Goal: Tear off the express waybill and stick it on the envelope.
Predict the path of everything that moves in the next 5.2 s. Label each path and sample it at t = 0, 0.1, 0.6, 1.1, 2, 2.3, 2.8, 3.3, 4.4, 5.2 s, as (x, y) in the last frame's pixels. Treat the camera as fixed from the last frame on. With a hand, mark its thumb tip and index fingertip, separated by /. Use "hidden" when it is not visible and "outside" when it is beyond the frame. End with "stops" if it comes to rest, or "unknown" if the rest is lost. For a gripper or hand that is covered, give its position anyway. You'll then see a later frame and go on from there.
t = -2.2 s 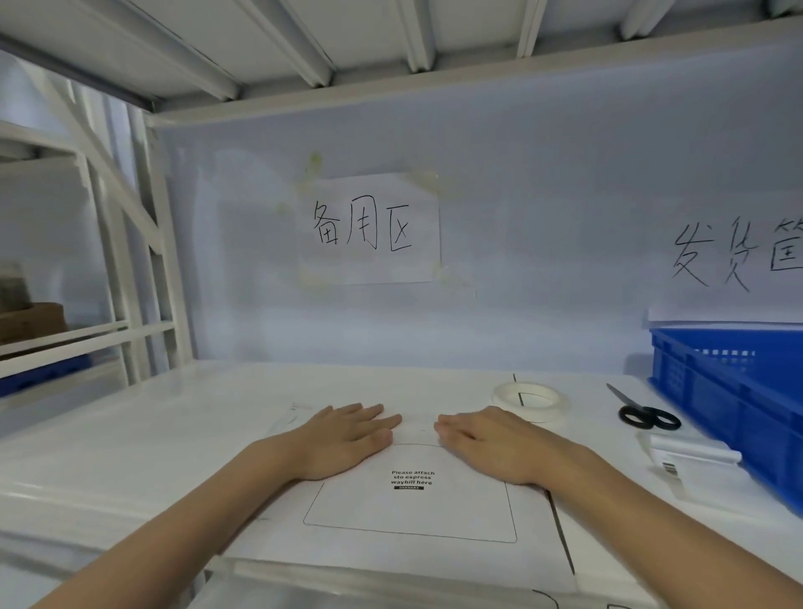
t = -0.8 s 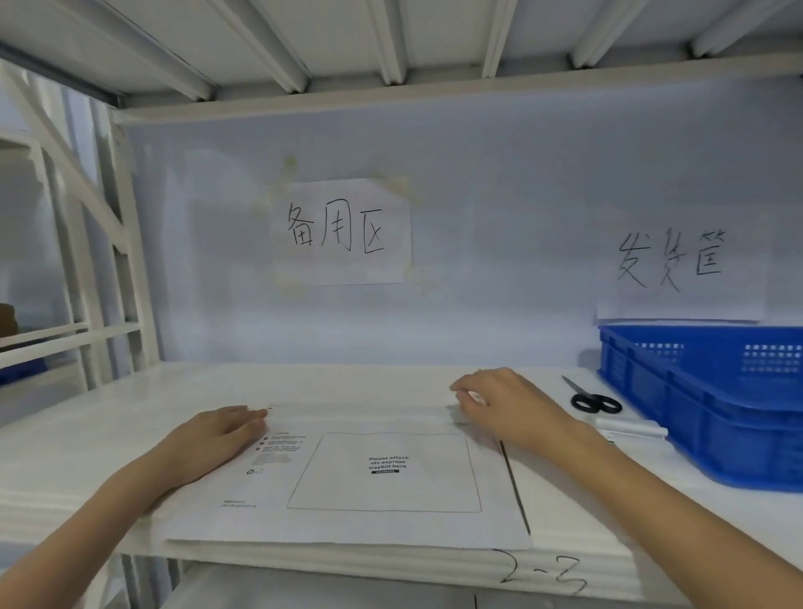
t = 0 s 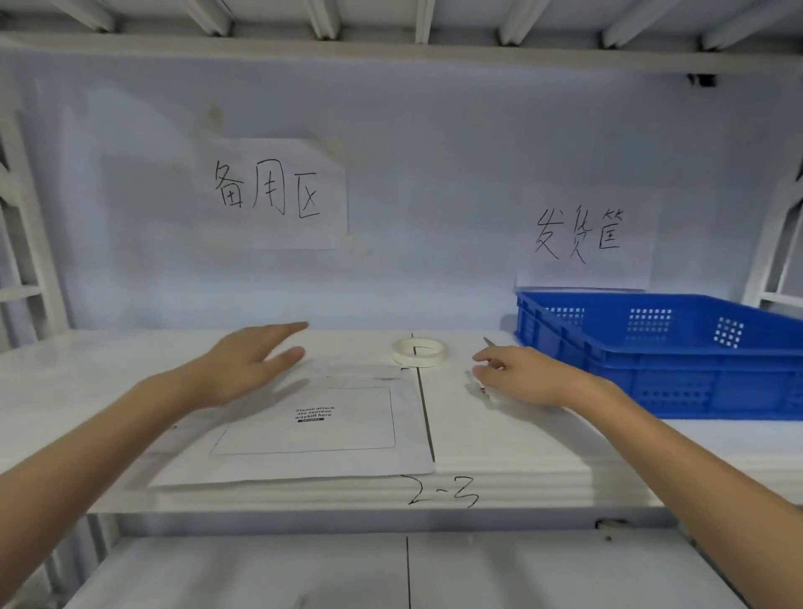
white barcode waybill label: (487, 389) (456, 388) (439, 399) (357, 335) (332, 342) (334, 338) (302, 319) (327, 341) (312, 380) (308, 392)
translucent label backing sheet: hidden hidden hidden hidden (365, 360) (369, 352) (399, 351) (405, 357) hidden hidden
left hand: (299, 346)/(305, 324) (339, 357)/(341, 332) (420, 393)/(421, 371) (331, 335)/(344, 327) (302, 329)/(320, 331) (305, 325)/(321, 324) (286, 326)/(304, 321) (317, 342)/(325, 332) (298, 370)/(303, 358) (287, 374)/(278, 380)
right hand: (474, 366)/(470, 359) (459, 355)/(449, 354) (444, 362)/(425, 352) (389, 330)/(386, 352) (371, 344)/(367, 328) (379, 337)/(372, 327) (419, 335)/(417, 335) (405, 316)/(412, 321) (316, 362)/(315, 372) (324, 393)/(310, 384)

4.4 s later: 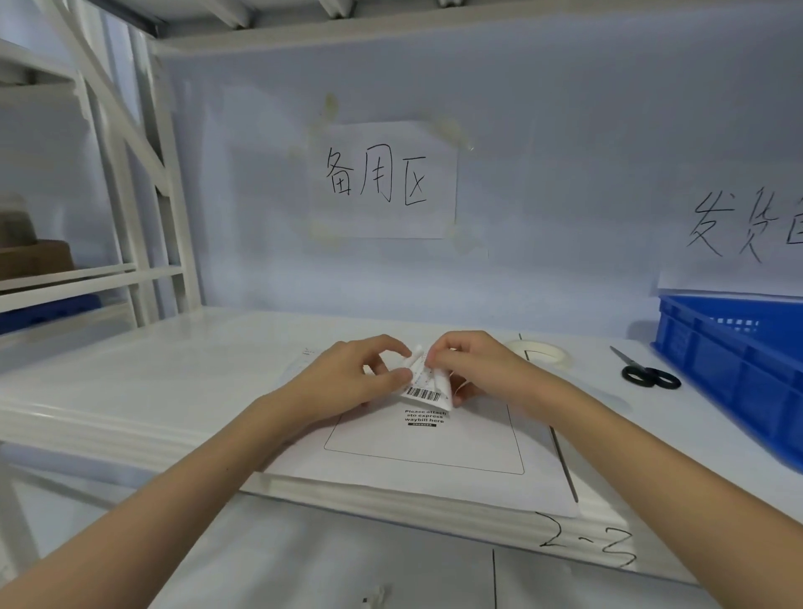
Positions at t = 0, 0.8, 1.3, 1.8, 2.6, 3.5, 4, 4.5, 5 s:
white barcode waybill label: (425, 382) (420, 394) (410, 405) (413, 411) (414, 411) (411, 420) stops
left hand: (409, 369)/(413, 355) (397, 371)/(387, 377) (363, 388)/(369, 386) (367, 407)/(379, 397) (369, 407)/(384, 390) (370, 411)/(382, 390) (370, 411)/(387, 394) (368, 413)/(380, 397) (364, 416)/(372, 401)
right hand: (428, 362)/(426, 371) (436, 397)/(421, 385) (451, 396)/(442, 398) (462, 392)/(453, 400) (466, 396)/(449, 396) (465, 405)/(448, 397) (465, 407)/(484, 436) (404, 429)/(466, 411) (452, 442)/(462, 410)

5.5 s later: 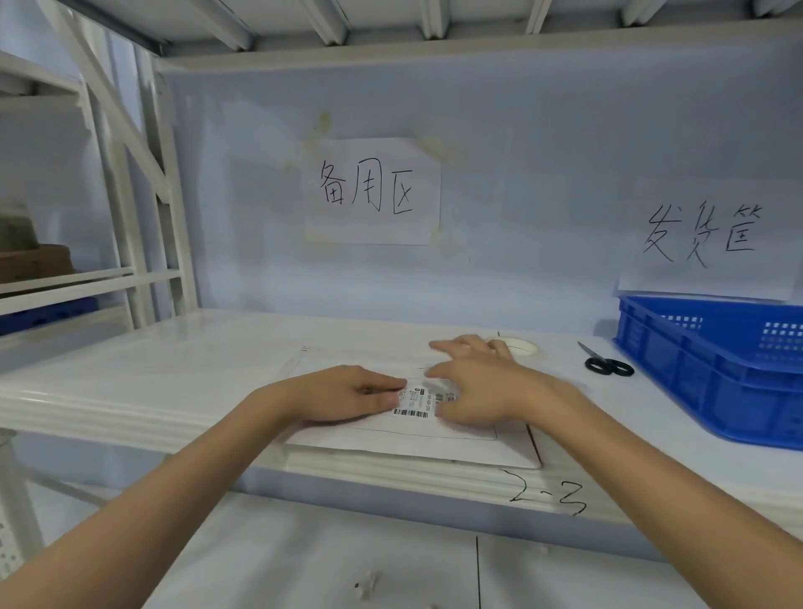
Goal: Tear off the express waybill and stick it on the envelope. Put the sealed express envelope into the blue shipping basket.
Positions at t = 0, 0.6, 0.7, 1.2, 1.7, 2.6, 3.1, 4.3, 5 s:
white and orange express envelope: (383, 422) (383, 422) (383, 422) (383, 422) (383, 422) (383, 422) (383, 422) (396, 396) (412, 358)
left hand: (396, 399)/(405, 383) (355, 397)/(368, 374) (355, 398)/(368, 374) (355, 399)/(370, 378) (352, 400)/(368, 380) (371, 401)/(371, 376) (367, 399)/(371, 378) (363, 417)/(375, 389) (379, 349)/(387, 350)
right hand: (429, 406)/(418, 372) (446, 412)/(438, 385) (446, 413)/(439, 385) (446, 413)/(446, 383) (449, 414)/(446, 383) (441, 413)/(438, 387) (444, 406)/(446, 398) (527, 383)/(541, 415) (522, 386)/(496, 351)

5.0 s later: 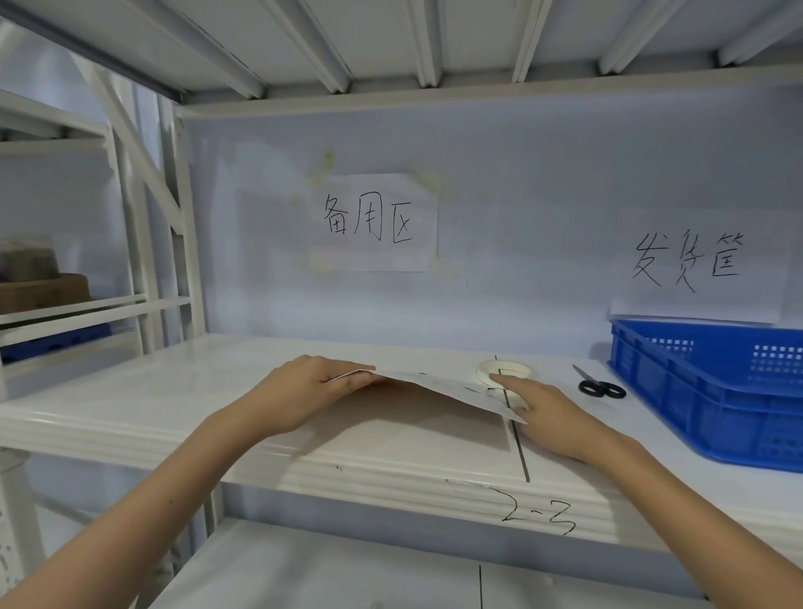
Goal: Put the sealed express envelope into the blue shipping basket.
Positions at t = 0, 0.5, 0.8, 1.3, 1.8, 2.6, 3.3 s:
white and orange express envelope: (408, 380) (417, 377) (405, 352) (412, 294) (453, 271) (510, 337) (706, 342)
left hand: (376, 372)/(384, 373) (376, 369)/(385, 380) (351, 335)/(344, 376) (363, 285)/(378, 327) (390, 288)/(408, 299) (416, 333)/(404, 301) (565, 371)/(565, 350)
right hand: (514, 408)/(489, 374) (513, 408)/(475, 390) (496, 340)/(478, 343) (508, 318)/(525, 315) (507, 313)/(527, 279) (605, 347)/(607, 322) outside

